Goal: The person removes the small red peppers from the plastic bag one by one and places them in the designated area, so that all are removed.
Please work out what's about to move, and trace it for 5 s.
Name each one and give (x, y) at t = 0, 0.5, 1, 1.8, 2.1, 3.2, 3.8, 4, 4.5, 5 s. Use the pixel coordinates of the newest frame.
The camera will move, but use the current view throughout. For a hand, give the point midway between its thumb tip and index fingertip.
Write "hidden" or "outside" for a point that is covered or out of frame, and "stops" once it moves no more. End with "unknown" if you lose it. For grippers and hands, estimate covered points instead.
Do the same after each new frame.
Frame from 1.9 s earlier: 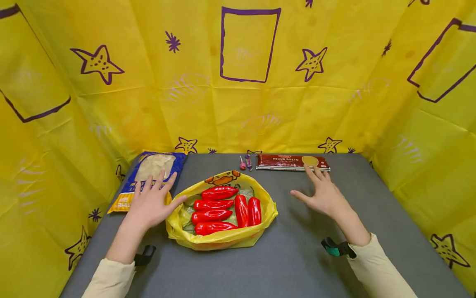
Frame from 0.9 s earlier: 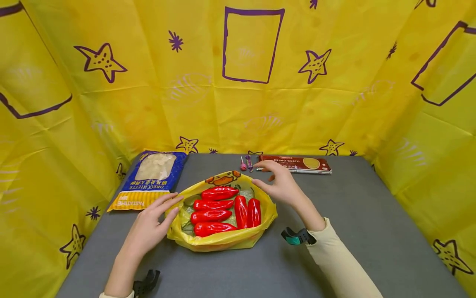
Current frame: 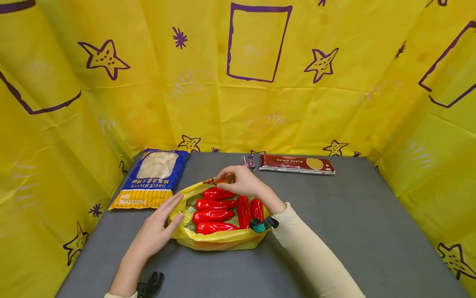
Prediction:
small red pepper: (218, 194) (218, 194) (218, 194) (215, 194) (214, 194) (218, 195) (229, 193) (233, 191) (248, 191) (272, 187)
left hand: (179, 206) (189, 207) (190, 215) (187, 218) unknown
right hand: (214, 186) (211, 188) (208, 193) (208, 196) (208, 197) (208, 198) (217, 195) (221, 190) (237, 184) (266, 177)

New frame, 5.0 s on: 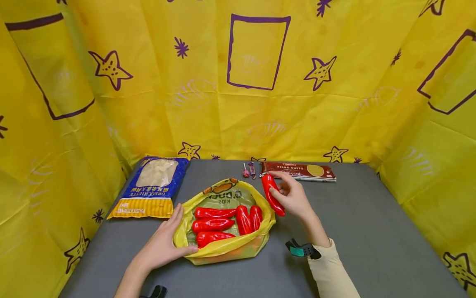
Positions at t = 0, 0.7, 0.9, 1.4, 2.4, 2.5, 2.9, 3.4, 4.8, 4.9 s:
small red pepper: (272, 194) (289, 191) (289, 193) (289, 197) (288, 197) (288, 197) (287, 198) (284, 195) stops
right hand: (266, 183) (287, 185) (287, 187) (285, 191) (285, 189) (285, 189) (288, 188) (285, 178) (232, 173) (228, 174)

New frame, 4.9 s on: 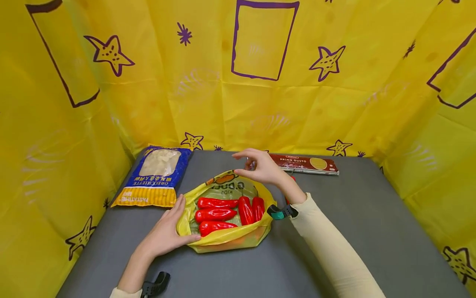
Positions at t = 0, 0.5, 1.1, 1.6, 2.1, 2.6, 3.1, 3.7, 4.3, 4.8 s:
small red pepper: (216, 203) (216, 203) (216, 203) (216, 203) (216, 204) (217, 204) (217, 205) (222, 203) (229, 199) (234, 194)
right hand: (231, 166) (213, 176) (199, 199) (200, 203) (200, 204) (202, 206) (202, 206) (208, 201) (217, 198) (225, 190)

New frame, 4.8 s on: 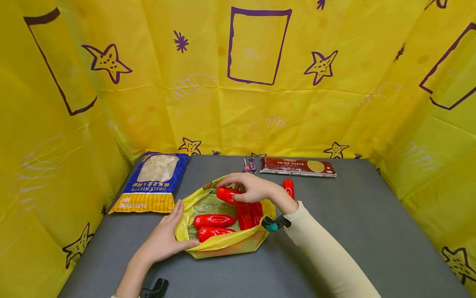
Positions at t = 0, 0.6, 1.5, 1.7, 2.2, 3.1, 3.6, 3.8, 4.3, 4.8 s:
small red pepper: (232, 197) (252, 191) (297, 192) (303, 191) (310, 196) (312, 197) (313, 196) (313, 196) (310, 192) (310, 192)
right hand: (222, 193) (243, 185) (295, 181) (303, 182) (310, 186) (312, 186) (314, 185) (314, 185) (305, 177) (273, 169)

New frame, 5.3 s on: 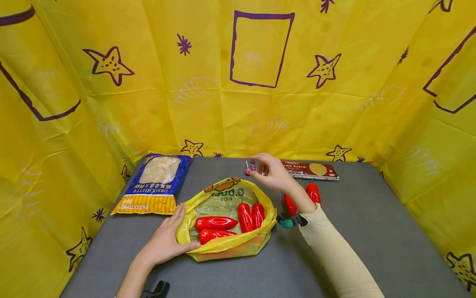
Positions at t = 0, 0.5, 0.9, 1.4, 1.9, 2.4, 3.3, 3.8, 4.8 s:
small red pepper: (216, 223) (216, 223) (216, 223) (216, 223) (216, 223) (215, 222) (215, 220) (221, 216) (235, 204)
right hand: (246, 167) (227, 169) (208, 185) (198, 215) (198, 225) (200, 223) (198, 221) (204, 216) (225, 201)

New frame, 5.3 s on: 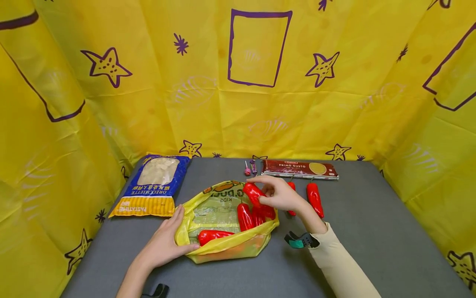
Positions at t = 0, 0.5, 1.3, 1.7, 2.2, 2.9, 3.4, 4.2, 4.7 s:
small red pepper: (257, 199) (292, 192) (333, 197) (336, 201) stops
right hand: (251, 191) (288, 183) (335, 186) (339, 191) (342, 194) (341, 192) (343, 184) (280, 180) (238, 184)

